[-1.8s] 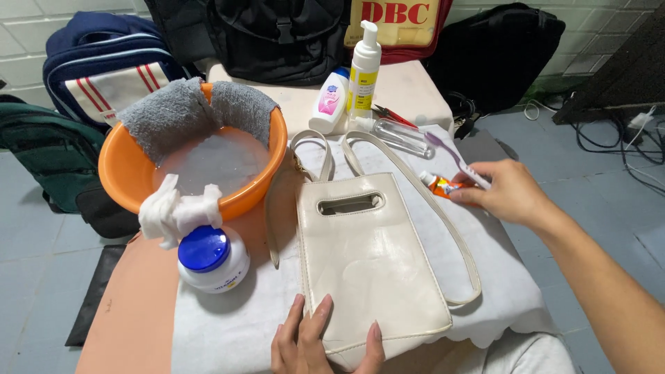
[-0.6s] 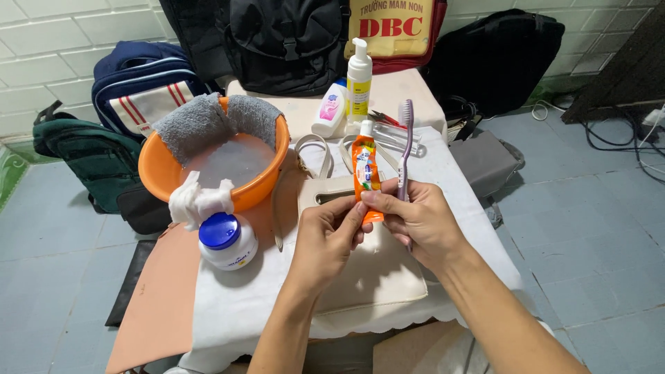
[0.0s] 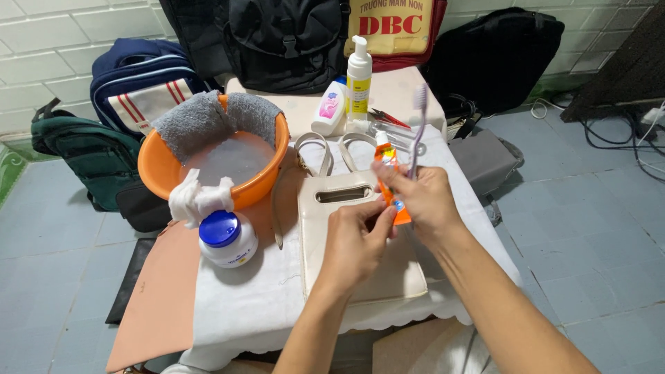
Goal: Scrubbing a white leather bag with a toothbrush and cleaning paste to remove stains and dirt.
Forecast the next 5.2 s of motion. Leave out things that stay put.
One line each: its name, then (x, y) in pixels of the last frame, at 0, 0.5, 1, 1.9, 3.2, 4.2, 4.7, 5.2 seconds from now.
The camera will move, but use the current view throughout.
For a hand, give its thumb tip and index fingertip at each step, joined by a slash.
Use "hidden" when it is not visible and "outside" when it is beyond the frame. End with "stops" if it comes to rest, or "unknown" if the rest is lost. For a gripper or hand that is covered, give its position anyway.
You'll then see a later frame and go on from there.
purple and white toothbrush: (416, 151) (438, 141) (454, 126) (397, 192) (391, 193) (391, 186) (361, 185) (321, 187)
orange toothpaste tube: (391, 179) (443, 172) (437, 172) stops
left hand: (391, 213)/(398, 227) (317, 232)/(324, 224) (362, 294)/(293, 256) (407, 291)/(316, 256) (414, 311)/(318, 260) (416, 304)/(325, 260) (388, 305)/(330, 262) (391, 309)/(331, 261)
right hand: (375, 161)/(382, 184) (424, 169)/(442, 175) (468, 133)/(455, 146) (426, 214)/(398, 188) (418, 222)/(393, 190) (398, 198)/(395, 184) (373, 206)/(372, 190) (330, 207)/(328, 189)

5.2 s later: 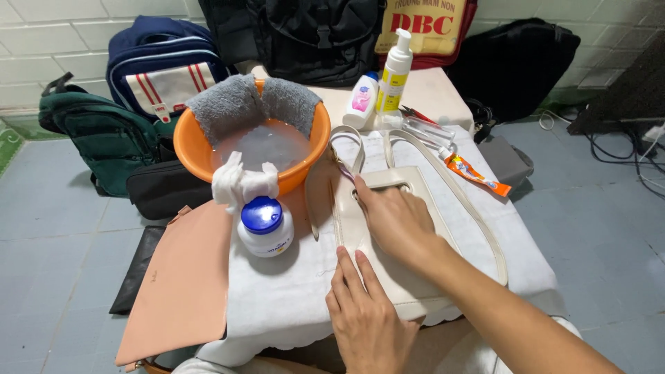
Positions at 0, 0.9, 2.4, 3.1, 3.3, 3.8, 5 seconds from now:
purple and white toothbrush: (352, 180) (359, 222) (432, 197) (436, 184) (461, 170) (428, 178) (409, 181)
white leather bag with strap: (391, 241) (391, 243) (405, 237) stops
left hand: (415, 309)/(358, 256) (416, 304)/(334, 258) (414, 306)/(356, 258) (422, 300)/(353, 255) (412, 313)/(347, 257) (413, 247)/(354, 199) (396, 240)/(351, 199)
right hand: (362, 201)/(359, 183) (384, 244)/(368, 222) (451, 222)/(434, 197) (450, 199)/(443, 182) (471, 186)/(459, 164) (437, 191)/(418, 171) (410, 192)/(397, 171)

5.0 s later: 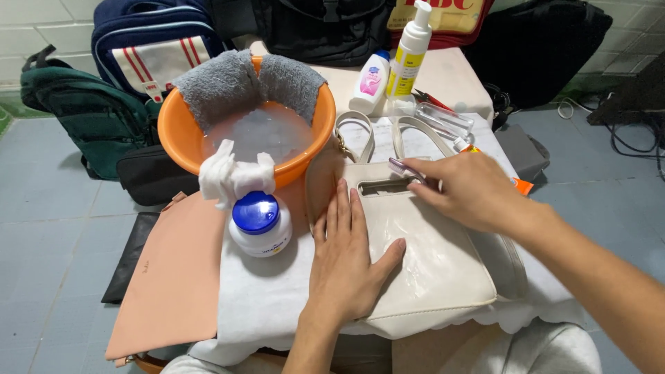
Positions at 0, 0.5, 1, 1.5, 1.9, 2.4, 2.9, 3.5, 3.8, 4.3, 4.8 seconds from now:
purple and white toothbrush: (418, 176) (448, 158) (451, 171) (429, 172) (429, 177) (423, 181) (414, 175) (429, 174) (431, 165) (428, 194) (398, 198)
right hand: (418, 188)/(404, 163) (442, 167)/(449, 174) (452, 180)/(453, 187) (430, 169)/(459, 192) (436, 174)/(469, 194) (429, 183)/(451, 182) (416, 172)/(444, 167) (433, 174)/(472, 171) (434, 170)/(470, 172) (435, 200)/(457, 209) (400, 205)/(423, 213)

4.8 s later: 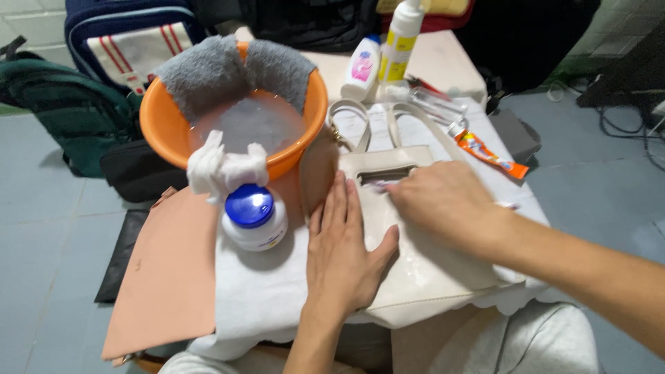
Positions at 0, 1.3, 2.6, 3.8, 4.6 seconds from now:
purple and white toothbrush: (393, 187) (355, 154) (387, 177) (450, 186) (459, 249)
left hand: (394, 232)/(346, 182) (394, 231)/(330, 191) (391, 227)/(346, 179) (387, 226)/(341, 182) (380, 222)/(338, 182)
right hand: (395, 194)/(419, 202) (386, 182)/(345, 149) (421, 214)/(383, 160) (479, 210)/(451, 187) (503, 260)/(450, 239)

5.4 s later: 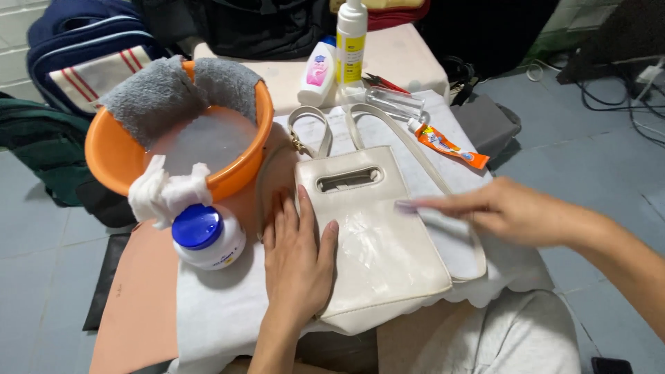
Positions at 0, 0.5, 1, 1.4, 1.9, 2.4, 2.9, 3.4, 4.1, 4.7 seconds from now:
purple and white toothbrush: (421, 207) (417, 209) (395, 192) (355, 236) (347, 222) (332, 205) (339, 259) (397, 186) (378, 267) (402, 281)
left hand: (332, 226)/(297, 192) (332, 227)/(297, 193) (327, 227)/(291, 193) (314, 223)/(288, 192) (314, 225)/(291, 197) (309, 220)/(289, 190) (305, 217)/(293, 194) (292, 222)/(287, 196) (393, 321)/(313, 269) (389, 314)/(315, 270)
right hand: (482, 222)/(417, 205) (478, 221)/(414, 208) (444, 201)/(393, 187) (407, 250)/(345, 229) (361, 244)/(329, 207) (374, 213)/(323, 194) (372, 270)/(328, 261) (419, 207)/(403, 177) (402, 276)/(433, 286) (434, 296)/(450, 320)

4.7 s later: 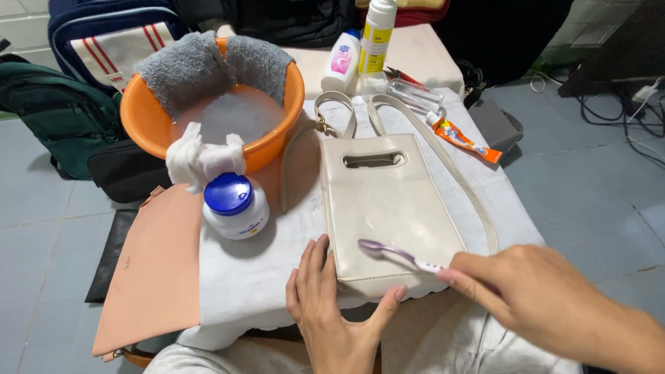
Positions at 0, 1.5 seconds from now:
purple and white toothbrush: (418, 262) (419, 282)
left hand: (405, 291)/(335, 245) (385, 281)/(350, 260)
right hand: (449, 276)/(463, 300) (459, 298)/(468, 308)

